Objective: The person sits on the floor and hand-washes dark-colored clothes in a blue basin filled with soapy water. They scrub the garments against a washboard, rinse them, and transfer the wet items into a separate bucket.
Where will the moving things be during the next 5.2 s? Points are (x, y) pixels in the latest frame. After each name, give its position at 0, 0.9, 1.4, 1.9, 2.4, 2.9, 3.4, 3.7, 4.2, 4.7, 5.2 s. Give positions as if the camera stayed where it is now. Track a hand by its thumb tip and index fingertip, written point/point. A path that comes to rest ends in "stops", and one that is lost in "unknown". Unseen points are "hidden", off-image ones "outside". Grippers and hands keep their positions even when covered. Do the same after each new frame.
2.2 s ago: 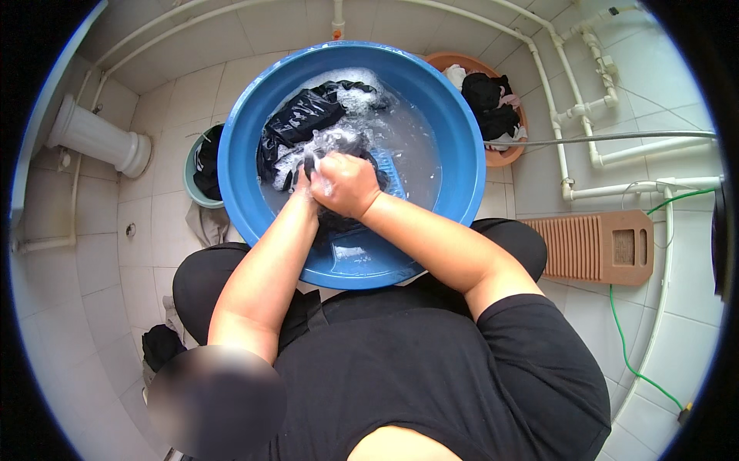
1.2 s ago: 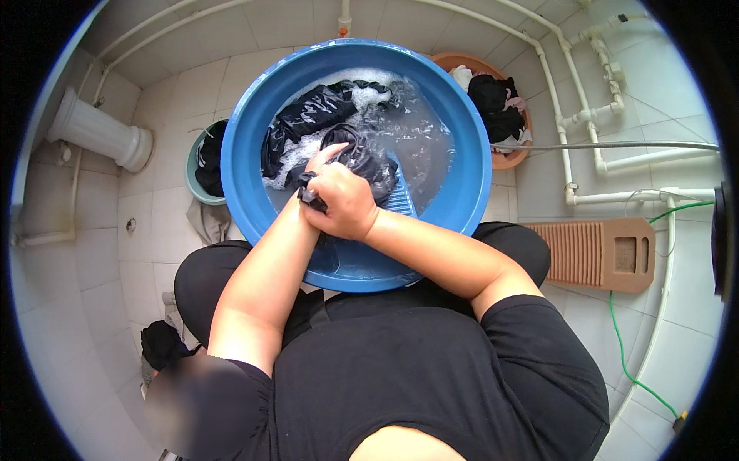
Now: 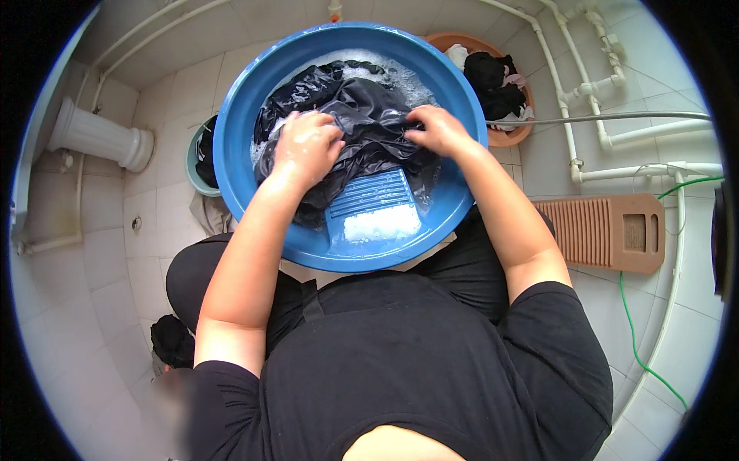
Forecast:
wet dark grey garment: (358, 136) (305, 145) (307, 146) (322, 135) (305, 147) (320, 140) (312, 136) (308, 144) (315, 141) (339, 144) (344, 146)
left hand: (343, 150)/(339, 141) (331, 116)/(340, 135) (326, 130)/(342, 137) (333, 127)/(344, 124) (338, 130)/(360, 133) (338, 126)/(354, 125) (319, 120)/(347, 122) (325, 134)/(348, 133) (338, 125)/(351, 131) (324, 131)/(384, 136) (320, 122)/(330, 123)
right hand: (407, 140)/(408, 120) (317, 192)/(325, 186) (336, 152)/(346, 155) (388, 115)/(391, 117) (335, 150)/(342, 151) (369, 128)/(383, 126) (353, 121)/(352, 129) (308, 181)/(320, 180) (350, 131)/(352, 144) (376, 124)/(361, 116) (405, 132)/(418, 129)

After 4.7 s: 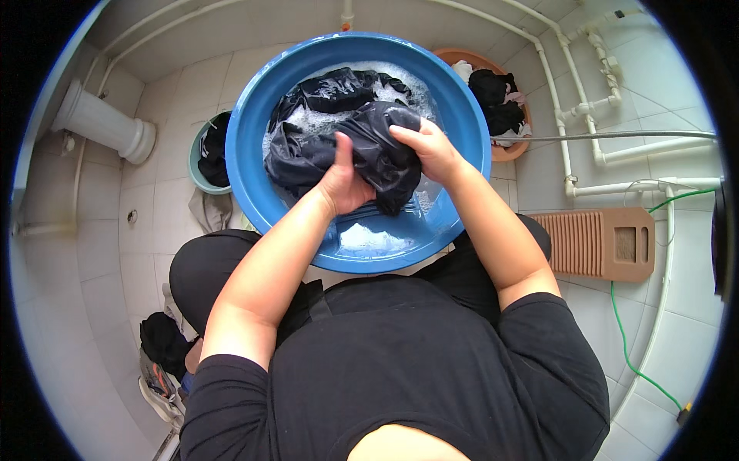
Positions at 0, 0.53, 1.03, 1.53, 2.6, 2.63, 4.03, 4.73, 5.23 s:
wet dark grey garment: (352, 150) (350, 153) (337, 154) (336, 158) (338, 160) (340, 159) (377, 164) (385, 153) (374, 154)
left hand: (339, 136)/(393, 145) (330, 127)/(339, 129) (338, 125)/(354, 135) (334, 143)/(346, 151) (346, 140)/(365, 143) (350, 139)/(369, 143) (336, 111)/(332, 121) (314, 121)/(291, 113) (340, 161)/(315, 145)
right hand: (391, 132)/(375, 123) (409, 143)/(421, 140) (335, 191)/(340, 179) (330, 176)/(338, 175) (349, 144)/(359, 152) (355, 139)/(363, 150) (371, 183)/(354, 172) (455, 134)/(457, 126) (372, 144)/(377, 120)

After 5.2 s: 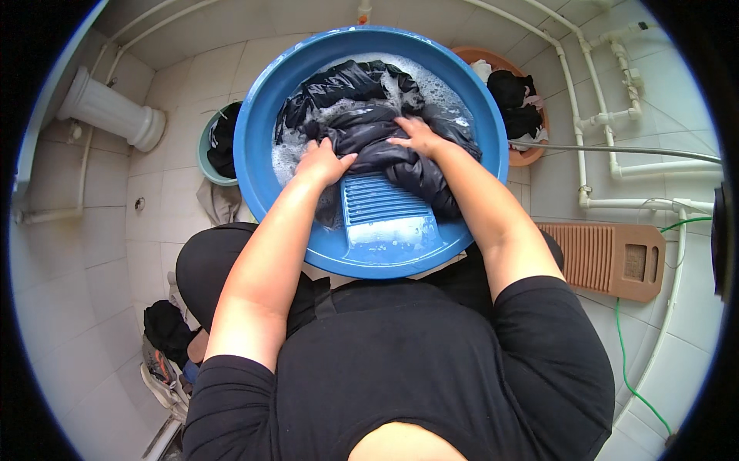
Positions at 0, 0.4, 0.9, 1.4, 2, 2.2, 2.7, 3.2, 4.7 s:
wet dark grey garment: (387, 152) (387, 141) (407, 164) (387, 151) (391, 145) (395, 153) (404, 158) (388, 147) (374, 148)
left hand: (351, 159)/(326, 141) (341, 112)/(344, 109) (356, 135)/(368, 136) (344, 115)/(363, 115) (341, 117)/(344, 115) (330, 114)/(358, 132) (337, 133)/(373, 137) (353, 123)/(372, 119) (331, 113)/(359, 116)
right hand: (386, 142)/(392, 117) (397, 136)/(404, 128) (353, 152)/(365, 154) (378, 102)/(390, 111) (375, 129)/(381, 119) (325, 201)/(331, 182) (331, 172)/(344, 174) (418, 143)/(426, 131) (376, 169)/(383, 155)

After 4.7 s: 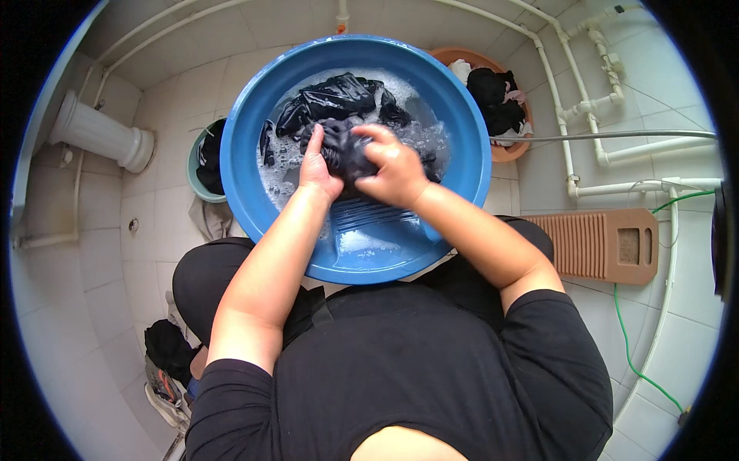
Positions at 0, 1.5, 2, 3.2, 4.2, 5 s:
wet dark grey garment: (358, 156) (377, 165) (378, 169) (386, 172) (387, 168) (379, 166)
left hand: (314, 124)/(341, 125) (333, 133)/(350, 136) (348, 135)/(374, 138) (319, 168)/(337, 171) (349, 133)/(367, 140) (326, 139)/(335, 140)
right hand: (361, 176)/(367, 161) (329, 204)/(330, 180) (366, 140)/(374, 120) (320, 193)/(332, 195) (329, 197)/(335, 187) (391, 149)/(400, 138)

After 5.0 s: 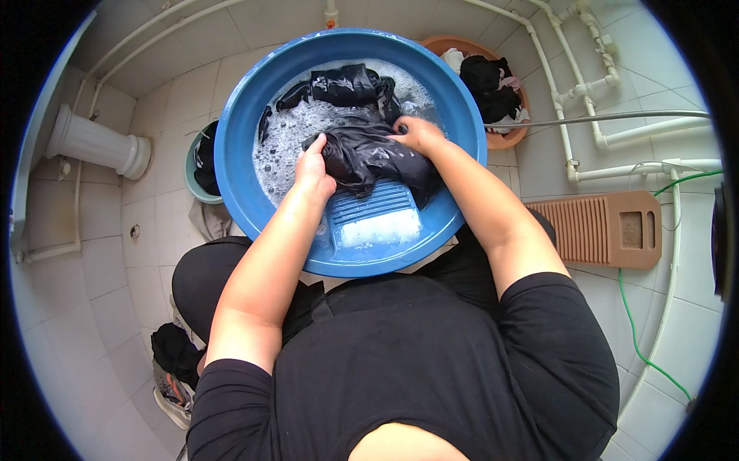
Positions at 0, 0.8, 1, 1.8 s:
left hand: (321, 133)/(330, 134) (345, 141)/(365, 142) (335, 130)/(348, 145) (361, 173)/(347, 145)
right hand: (387, 141)/(396, 129) (356, 135)/(361, 142) (333, 185)/(345, 186) (399, 137)/(417, 123)

